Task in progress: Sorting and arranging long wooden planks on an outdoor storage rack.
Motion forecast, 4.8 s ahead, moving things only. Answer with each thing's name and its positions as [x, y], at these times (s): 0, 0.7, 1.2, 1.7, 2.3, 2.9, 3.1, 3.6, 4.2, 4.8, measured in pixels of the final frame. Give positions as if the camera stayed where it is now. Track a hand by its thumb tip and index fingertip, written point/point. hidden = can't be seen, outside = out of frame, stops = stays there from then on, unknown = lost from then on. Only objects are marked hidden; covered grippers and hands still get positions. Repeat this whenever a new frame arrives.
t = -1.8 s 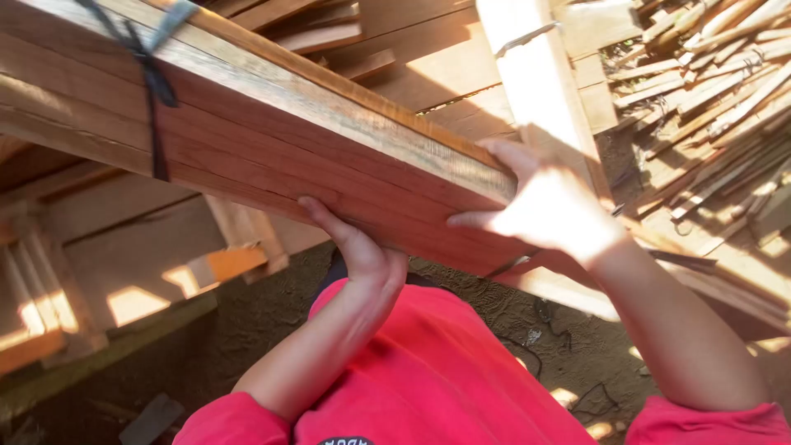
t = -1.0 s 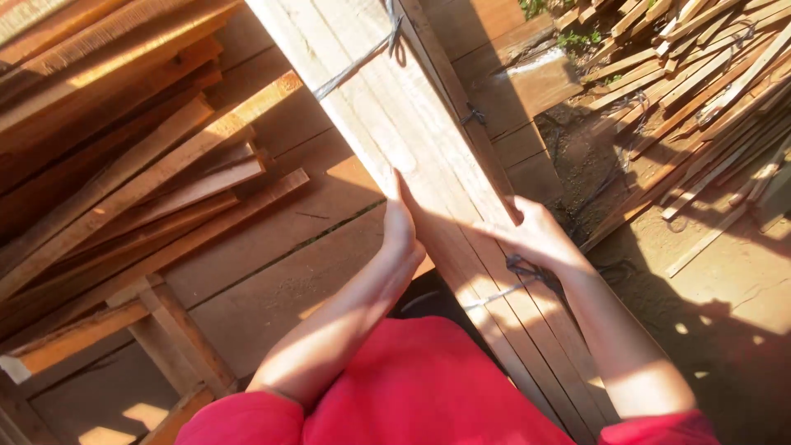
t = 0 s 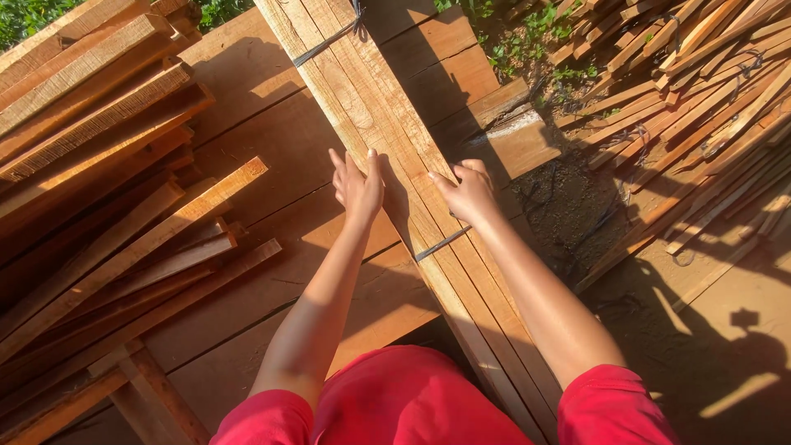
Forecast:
tied bundle of wooden planks: [386, 142] [378, 134] [367, 148] [359, 138] [356, 133] [368, 136] [374, 142] [368, 140] [370, 128] [368, 125]
left hand: [373, 150]/[349, 152] [349, 172]/[348, 169] [365, 197]/[364, 196] [428, 263]/[408, 249] [361, 200]/[352, 202] [326, 94]/[322, 104] [327, 99]/[320, 103] [322, 87]/[322, 115] [391, 223]/[376, 223] [423, 233]/[393, 234]
right hand: [433, 177]/[450, 171] [454, 202]/[452, 205] [444, 221]/[451, 225] [450, 223]/[459, 239] [450, 225]/[458, 213] [379, 96]/[394, 101] [397, 109]/[398, 104] [380, 96]/[388, 109] [467, 201]/[459, 206] [475, 215]/[462, 217]

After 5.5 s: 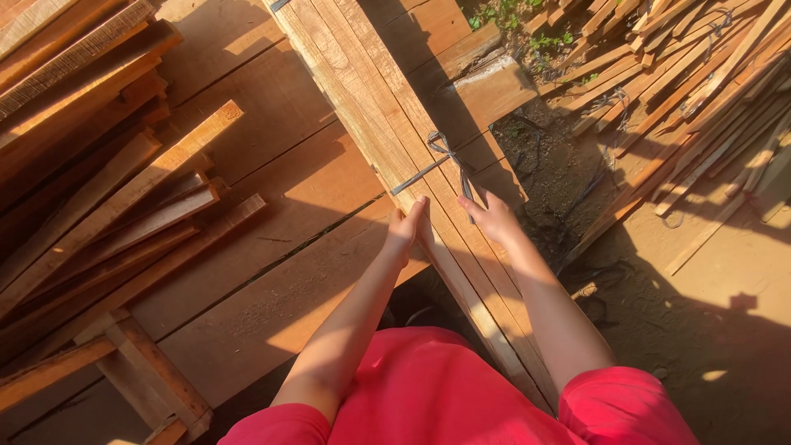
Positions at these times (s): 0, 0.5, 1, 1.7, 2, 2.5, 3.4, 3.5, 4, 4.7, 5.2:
tied bundle of wooden planks: [361, 93] [385, 51] stops
long light wooden plank: [111, 213] [111, 213] [111, 213] [111, 213] [111, 213] [111, 213] [111, 213] [111, 213] [121, 242] [126, 244] [97, 248]
long brown wooden plank: [68, 208] [68, 208] [68, 208] [68, 208] [68, 208] [68, 208] [68, 208] [68, 208] outside [6, 295] [2, 279]
left hand: [425, 195]/[410, 207] [268, 276]/[269, 267] outside outside outside outside outside outside outside outside outside
right hand: [461, 200]/[479, 193] [302, 294]/[302, 269] outside/[63, 438] outside outside outside outside outside outside outside outside

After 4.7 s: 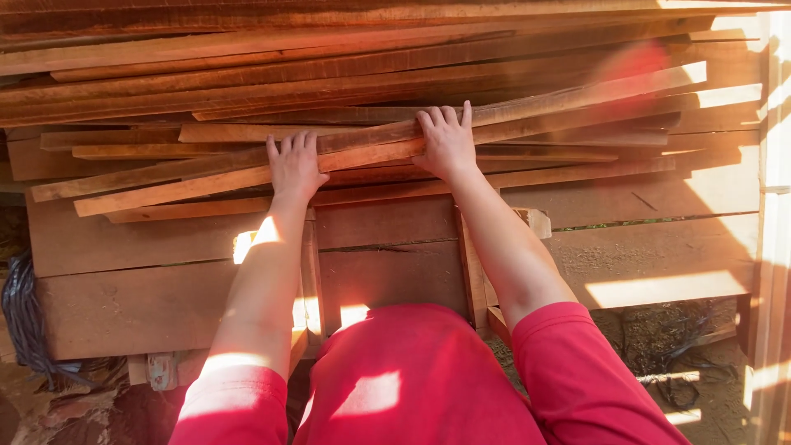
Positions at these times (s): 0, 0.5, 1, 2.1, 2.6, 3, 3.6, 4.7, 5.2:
long light wooden plank: [408, 147] [393, 136] [394, 148] [402, 222] [382, 276] [373, 260] [392, 300] [401, 360] [402, 365]
long brown wooden plank: [368, 135] [369, 118] [336, 137] stops
left hand: [323, 179]/[311, 135] [312, 156]/[302, 114] [327, 162]/[312, 128] [375, 276]/[367, 258] [377, 315]/[361, 297] [372, 284]/[365, 266] [375, 321]/[367, 306] [383, 383]/[375, 360] [388, 387]/[379, 363]
right hand: [417, 162]/[423, 115] [410, 153]/[413, 99] [424, 160]/[428, 133] [436, 264]/[443, 248] [428, 310]/[437, 285] [426, 282]/[432, 258] [418, 324]/[427, 306] [431, 377]/[437, 358] [432, 382]/[437, 365]

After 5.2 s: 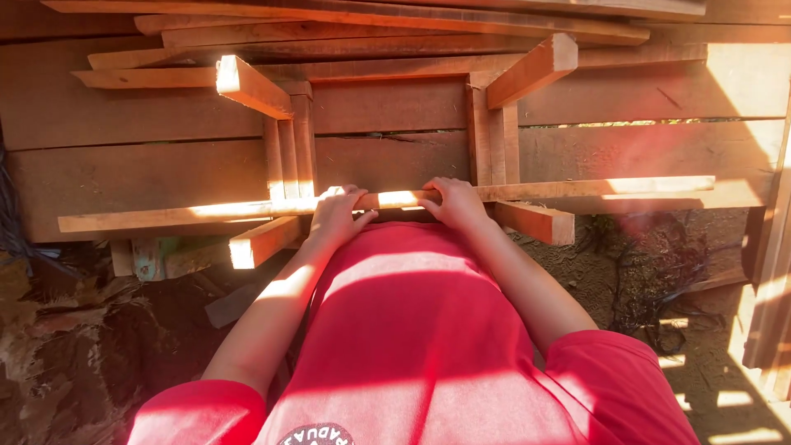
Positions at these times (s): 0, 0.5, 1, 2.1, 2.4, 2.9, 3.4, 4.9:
long dark-sided wooden plank: hidden hidden hidden hidden hidden hidden outside [371, 2]
left hand: [374, 214]/[365, 194] [362, 210]/[358, 196] [369, 215]/[357, 202] [373, 186]/[357, 199] [379, 174]/[347, 162] outside outside [339, 24]/outside
right hand: [421, 206]/[427, 192] [418, 201]/[437, 191] [417, 211]/[435, 193] [411, 197]/[428, 199] [407, 164]/[420, 171] outside outside [385, 23]/outside

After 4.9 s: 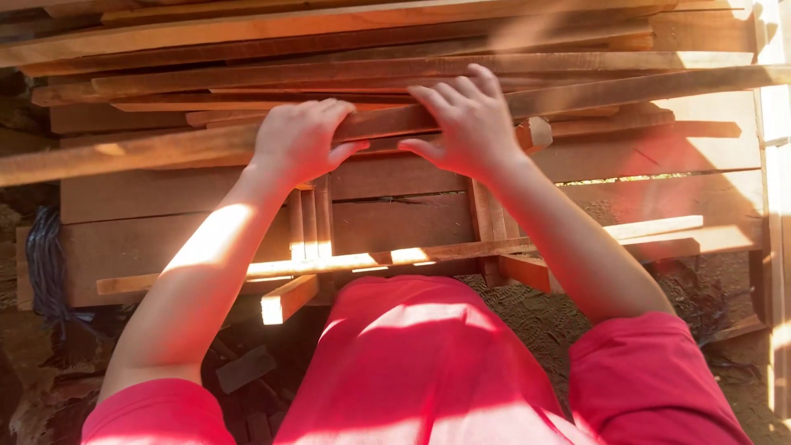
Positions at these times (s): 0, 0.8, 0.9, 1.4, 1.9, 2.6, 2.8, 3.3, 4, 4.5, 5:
long light wooden plank: [402, 256] [402, 256] [402, 256] [402, 256] [403, 261] [402, 269] stops
long dark-sided wooden plank: [389, 121] [388, 193] [391, 194] [397, 206] [403, 244] [405, 246] [411, 218] [412, 248] [411, 250] [408, 227] [412, 240]
left hand: [360, 138]/[347, 111] [374, 207]/[370, 194] [373, 208]/[369, 194] [397, 251]/[369, 196] [391, 273]/[377, 241] [395, 279]/[377, 238] [395, 274]/[375, 222] [394, 277]/[372, 242] [394, 281]/[376, 249] [395, 279]/[370, 226] [391, 281]/[373, 236]
right hand: [402, 137]/[420, 91] [427, 201]/[429, 183] [427, 201]/[428, 183] [415, 206]/[425, 200] [421, 247]/[428, 237] [416, 254]/[421, 243] [420, 233]/[425, 215] [414, 252]/[427, 243] [416, 264]/[432, 253] [413, 242]/[424, 226] [412, 249]/[430, 236]

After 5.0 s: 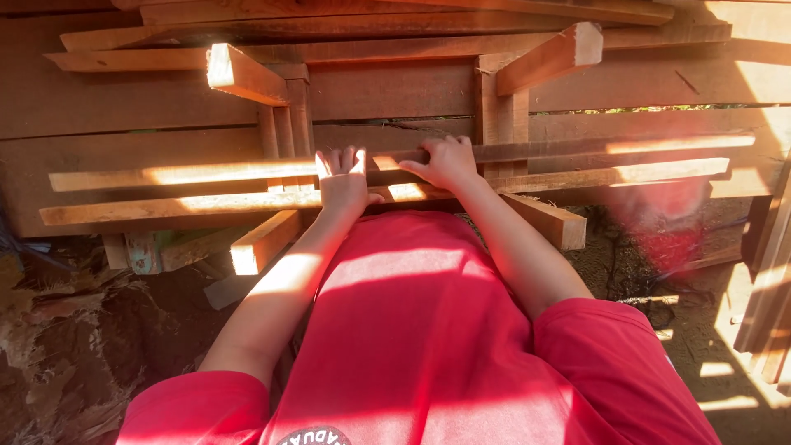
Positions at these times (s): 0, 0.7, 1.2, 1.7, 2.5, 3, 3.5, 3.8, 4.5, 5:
long dark-sided wooden plank: [402, 161] [401, 172] [393, 162] [395, 194] [406, 190] [404, 186] stops
long brown wooden plank: outside outside outside outside outside outside outside outside outside [394, 10]
left hand: [379, 203]/[359, 152] [379, 199]/[364, 167] [377, 185]/[364, 158] [367, 216]/[366, 189] [368, 208]/[373, 183] [375, 201]/[370, 179] [385, 94]/[378, 93] outside outside [308, 40]/outside
right hand: [402, 165]/[422, 151] [406, 175]/[426, 167] [412, 178]/[416, 152] [424, 213]/[421, 185] [436, 206]/[431, 176] [422, 199]/[435, 176] [410, 90]/[420, 78] outside outside [463, 16]/outside

